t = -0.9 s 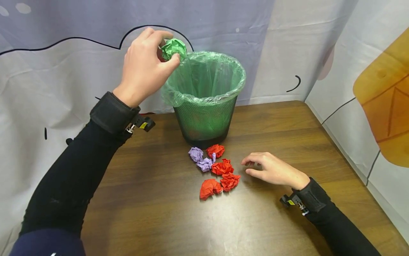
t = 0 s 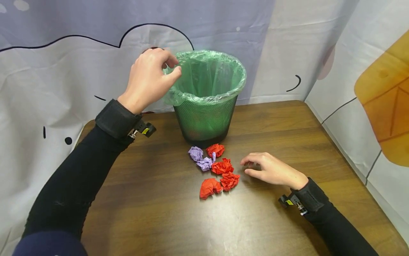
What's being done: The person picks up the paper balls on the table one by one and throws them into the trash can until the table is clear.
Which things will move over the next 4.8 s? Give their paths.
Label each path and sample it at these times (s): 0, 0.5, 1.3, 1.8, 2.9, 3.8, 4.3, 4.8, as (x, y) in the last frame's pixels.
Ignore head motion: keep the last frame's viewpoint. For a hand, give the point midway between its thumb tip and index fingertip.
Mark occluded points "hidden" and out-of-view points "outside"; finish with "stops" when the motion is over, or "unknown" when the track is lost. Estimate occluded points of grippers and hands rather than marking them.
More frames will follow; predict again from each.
red crumpled paper ball: (229, 181) (229, 181) (229, 181) (229, 181) (228, 184) (233, 154) (235, 126) (233, 91)
left hand: (175, 68) (166, 87) (168, 119) (170, 132) (170, 144) (171, 149) (175, 153) (175, 155)
right hand: (240, 168) (238, 170) (234, 175) (232, 179) (231, 181) (239, 156) (243, 129) (243, 94)

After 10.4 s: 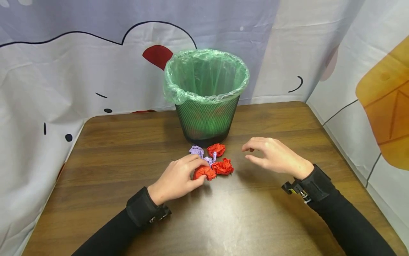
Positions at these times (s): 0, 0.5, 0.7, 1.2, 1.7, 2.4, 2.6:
red crumpled paper ball: (205, 173) (195, 149) (190, 136) (181, 97) (178, 68) (178, 47) (181, 44)
left hand: (204, 170) (194, 146) (188, 133) (179, 96) (175, 67) (177, 45) (179, 42)

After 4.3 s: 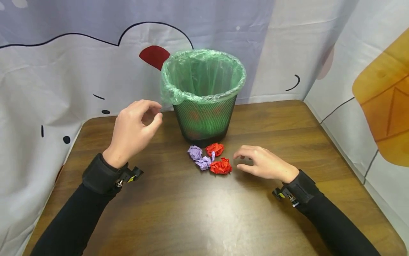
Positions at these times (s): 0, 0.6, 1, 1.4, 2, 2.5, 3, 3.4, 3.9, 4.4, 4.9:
red crumpled paper ball: (220, 166) (220, 166) (220, 166) (220, 167) (220, 167) (226, 168) (229, 152) (230, 140) (231, 116) (227, 89) (221, 69)
left hand: (159, 112) (167, 130) (172, 138) (174, 143) (175, 148) (176, 149) (178, 152) (179, 153) (180, 155) stops
right hand: (233, 163) (227, 163) (221, 164) (219, 165) (218, 167) (223, 166) (227, 154) (228, 142) (231, 118) (228, 91) (223, 72)

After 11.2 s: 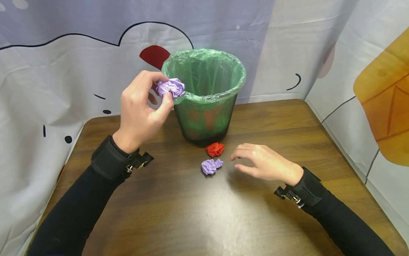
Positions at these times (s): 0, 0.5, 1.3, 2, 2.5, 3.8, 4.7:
purple crumpled paper ball: (171, 88) (165, 61) (178, 51) hidden hidden hidden hidden
left hand: (166, 88) (161, 61) (174, 48) (173, 62) (165, 89) (175, 136) (175, 144)
right hand: (231, 164) (231, 164) (233, 165) (235, 164) (234, 161) (226, 155) (215, 150)

